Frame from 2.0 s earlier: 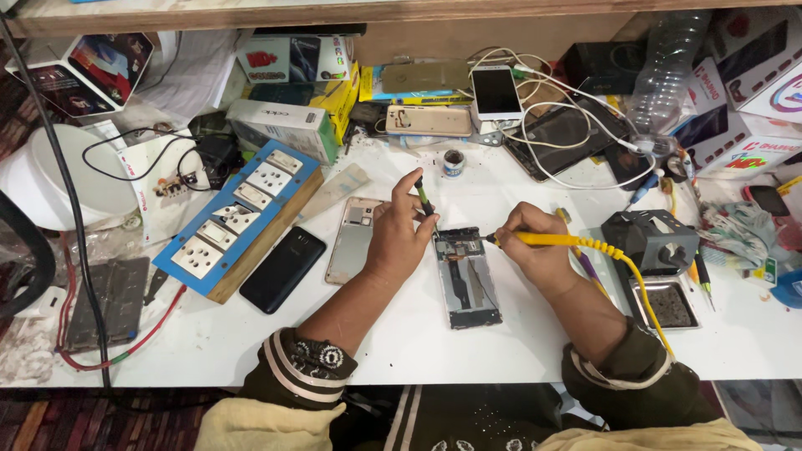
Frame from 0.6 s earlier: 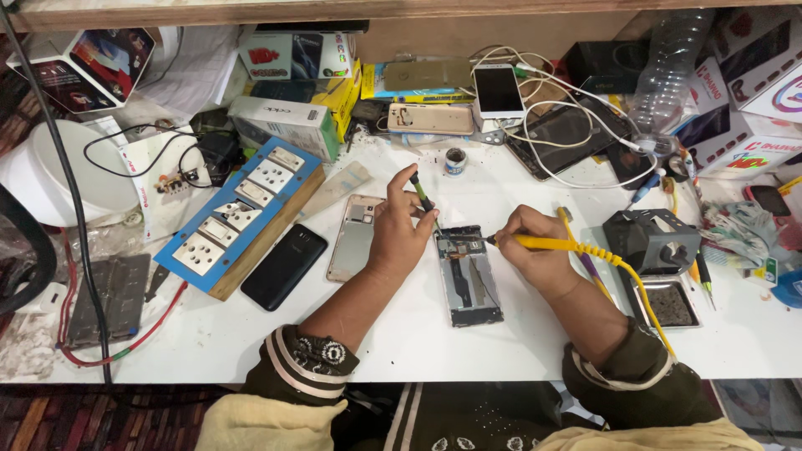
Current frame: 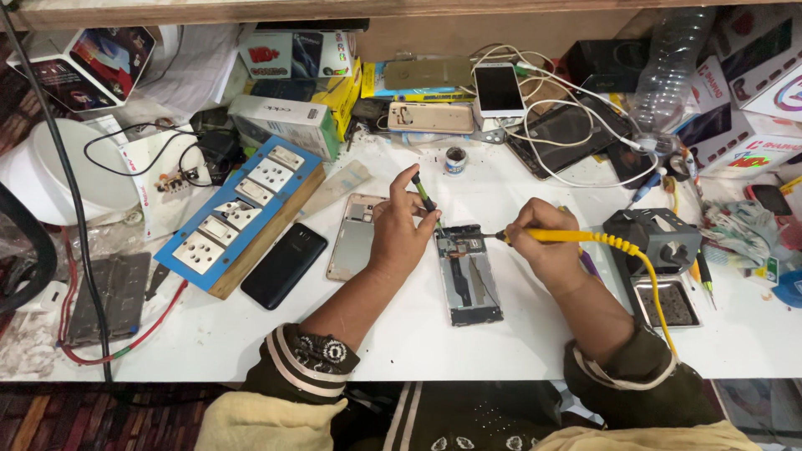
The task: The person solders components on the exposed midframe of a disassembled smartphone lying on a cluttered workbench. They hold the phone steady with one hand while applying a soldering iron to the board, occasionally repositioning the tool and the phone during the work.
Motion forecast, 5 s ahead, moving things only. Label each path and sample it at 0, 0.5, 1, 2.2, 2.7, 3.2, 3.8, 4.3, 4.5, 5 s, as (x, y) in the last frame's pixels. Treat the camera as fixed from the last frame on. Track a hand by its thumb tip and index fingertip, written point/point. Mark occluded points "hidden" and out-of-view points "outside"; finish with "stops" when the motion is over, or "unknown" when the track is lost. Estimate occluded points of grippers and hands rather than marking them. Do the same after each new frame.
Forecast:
yellow soldering iron: (545, 236) (541, 236) (542, 236) (537, 238) (535, 240) stops
left hand: (437, 216)/(415, 168) (438, 216)/(416, 168) (442, 217)/(421, 169) (439, 224)/(424, 178) stops
right hand: (510, 229)/(521, 233) (506, 232)/(518, 236) (507, 232)/(519, 236) (499, 235)/(511, 238) (498, 237)/(510, 239) stops

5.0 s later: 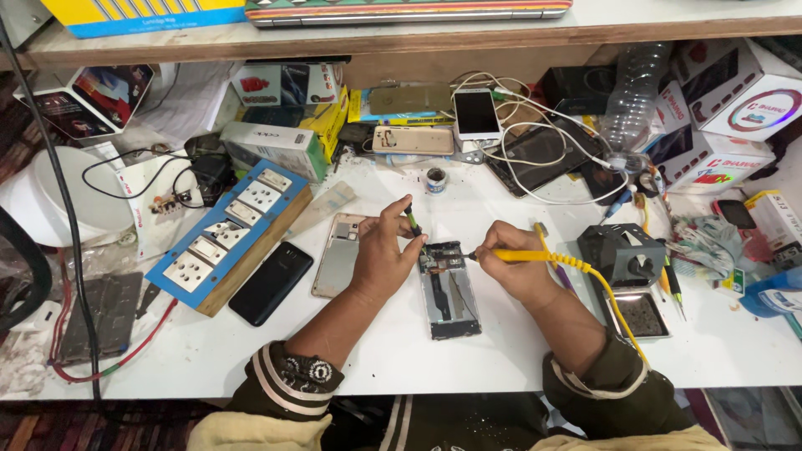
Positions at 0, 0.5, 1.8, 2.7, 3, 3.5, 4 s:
yellow soldering iron: (514, 256) (518, 255) (520, 255) (519, 251) (521, 253) (519, 251) (523, 240)
right hand: (478, 254)/(490, 256) (482, 253)/(494, 256) (486, 252)/(495, 256) (484, 248)/(494, 250) (486, 250)/(498, 252) (485, 249)/(495, 251) (487, 239)/(498, 241)

